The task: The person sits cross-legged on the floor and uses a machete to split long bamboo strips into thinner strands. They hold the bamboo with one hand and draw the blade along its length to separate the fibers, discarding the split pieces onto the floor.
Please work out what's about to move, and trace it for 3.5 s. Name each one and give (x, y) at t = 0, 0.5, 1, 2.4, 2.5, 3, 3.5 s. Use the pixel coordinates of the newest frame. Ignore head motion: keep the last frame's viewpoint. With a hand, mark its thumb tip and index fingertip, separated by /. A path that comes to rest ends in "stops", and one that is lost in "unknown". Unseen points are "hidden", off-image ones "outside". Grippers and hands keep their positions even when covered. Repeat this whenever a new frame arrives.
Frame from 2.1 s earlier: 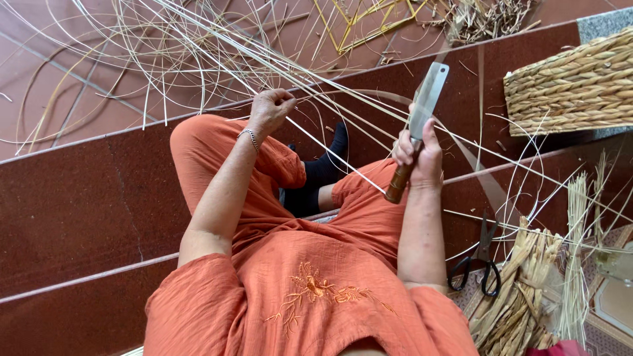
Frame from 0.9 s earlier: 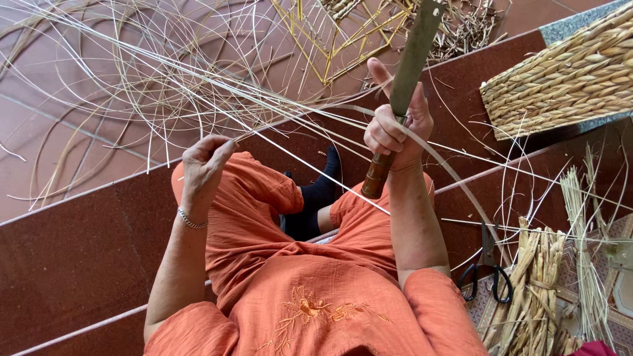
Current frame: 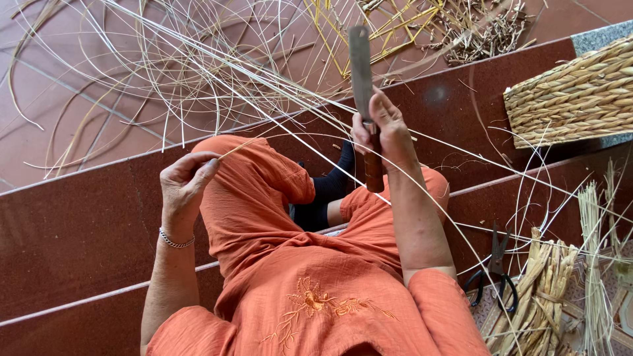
machete with wooden handle: (366, 109) (354, 117) (340, 175) (360, 179) (372, 180) (458, 220) (520, 240)
long thin bamboo strip: (381, 158) (387, 145) (426, 158) (385, 167) (382, 164) (373, 167) hidden
left hand: (216, 164)/(216, 156) (291, 194)/(293, 191) (329, 141)/(329, 138) (144, 81)/(151, 57) (233, 105)/(252, 86) (354, 154)/(355, 148) unknown
right hand: (378, 99)/(357, 90) (354, 92)/(351, 91) (328, 148)/(321, 149) (378, 166)/(344, 161) (388, 174)/(352, 164) (478, 224)/(438, 189) (544, 246)/(511, 212)

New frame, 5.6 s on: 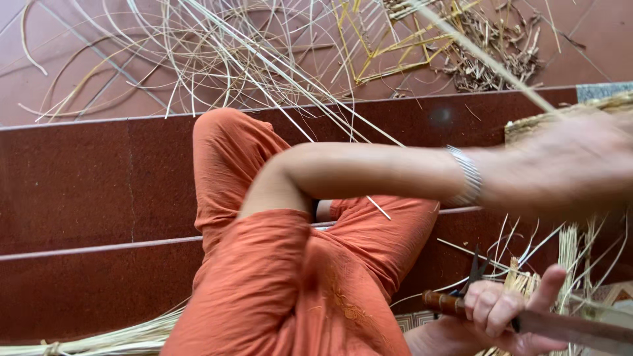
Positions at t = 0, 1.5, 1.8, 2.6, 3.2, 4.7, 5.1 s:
machete with wooden handle: (539, 322) (416, 166) (472, 181) (425, 189) (426, 190) (420, 191) (419, 190)
long pale bamboo strip: (494, 67) (310, 130) (316, 126) (300, 113) (300, 115) stops
left hand: (580, 165)/(602, 160) (352, 141)/(351, 138) (345, 136)/(346, 134) (403, 165)/(400, 162) (403, 169)/(398, 165) (400, 172)/(394, 173) (400, 173)/(395, 170)
right hand: (566, 348)/(556, 265) (438, 163)/(415, 142) (487, 186)/(466, 156) (446, 195)/(415, 164) (445, 197)/(415, 166) (439, 195)/(410, 171) (436, 193)/(412, 171)

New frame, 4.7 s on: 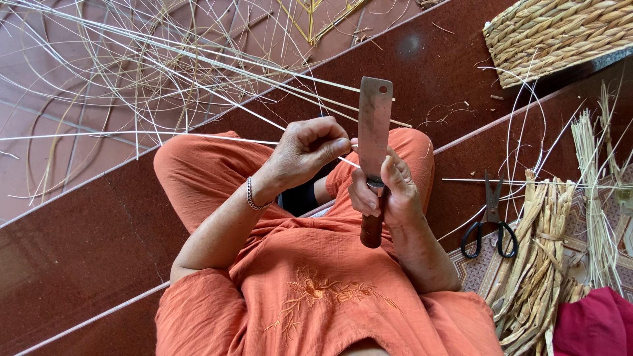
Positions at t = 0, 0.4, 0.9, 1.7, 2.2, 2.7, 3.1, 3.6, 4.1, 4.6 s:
machete with wooden handle: (373, 161) (371, 160) (381, 153) (405, 145) (378, 151) (394, 149) (382, 153) (402, 148) (382, 152) (384, 154)
long pale bamboo strip: (213, 136) (213, 136) (214, 135) (237, 135) (253, 139) (273, 138) (278, 140) (306, 136) (327, 134) (342, 135)
left hand: (348, 145)/(345, 146) (350, 145)/(345, 144) (346, 141)/(338, 138) (350, 135)/(348, 134) (361, 134)/(357, 133) (351, 134)/(345, 136) (361, 136)/(357, 136) (352, 131)/(344, 132) (365, 130)/(361, 132) (359, 136)/(357, 139)
right hand: (393, 159)/(356, 142) (390, 157)/(357, 142) (400, 154)/(360, 133) (420, 146)/(382, 136) (396, 145)/(366, 138) (418, 143)/(370, 126) (403, 146)/(364, 134) (426, 137)/(377, 123) (398, 141)/(369, 137) (401, 143)/(364, 134)

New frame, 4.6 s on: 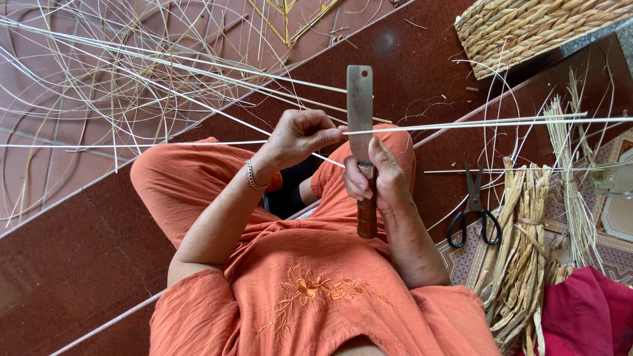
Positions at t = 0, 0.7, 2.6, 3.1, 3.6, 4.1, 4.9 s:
machete with wooden handle: (363, 151) (385, 140) (462, 112) (452, 126) (443, 137) (437, 130) (418, 94)
long pale bamboo strip: (321, 135) (334, 127) (434, 82) (424, 102) (417, 119) (418, 116) (402, 74)
right hand: (378, 139)/(342, 133) (405, 130)/(359, 119) (486, 89)/(451, 81) (484, 113)/(439, 95) (468, 124)/(423, 121) (457, 126)/(425, 119) (446, 84)/(402, 79)

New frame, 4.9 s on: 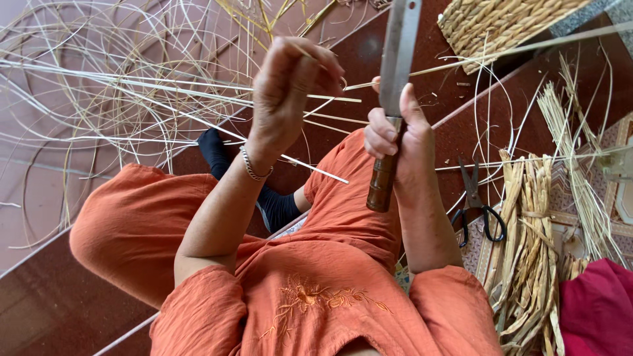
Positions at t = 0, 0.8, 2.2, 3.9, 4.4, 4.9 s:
machete with wooden handle: (393, 101) (467, 93) (315, 122) (432, 96) (458, 93) (313, 123)
long pale bamboo strip: (371, 84) (359, 83) (325, 89) (335, 85) (338, 80) (326, 99)
left hand: (310, 63)/(318, 62) (60, 60)/(74, 59) (267, 85)/(225, 51) (19, 65)/(28, 71) unknown
right hand: (418, 89)/(375, 88) (495, 80)/(456, 79) (319, 105)/(312, 112) (455, 80)/(423, 75) (481, 87)/(450, 56) (318, 103)/(304, 105)

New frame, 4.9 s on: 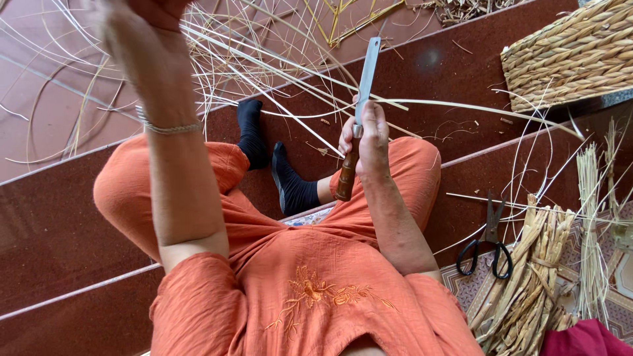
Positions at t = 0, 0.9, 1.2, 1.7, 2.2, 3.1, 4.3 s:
machete with wooden handle: (359, 119) (391, 119) (408, 121) (446, 122) (387, 110) (342, 109) (364, 113)
long pale bamboo strip: (386, 100) (378, 100) (380, 100) (396, 97) (372, 68) (358, 80) (350, 85)
left hand: outside (235, 25)/(246, 34) (185, 6)/(198, 19) outside/(143, 4) outside (307, 61)/(311, 68) (281, 40)/(288, 45)
right hand: (371, 101)/(354, 99) (411, 104)/(384, 104) (430, 105)/(402, 105) (472, 111)/(441, 104) (408, 101)/(376, 86) (357, 89)/(334, 87) (380, 96)/(351, 88)

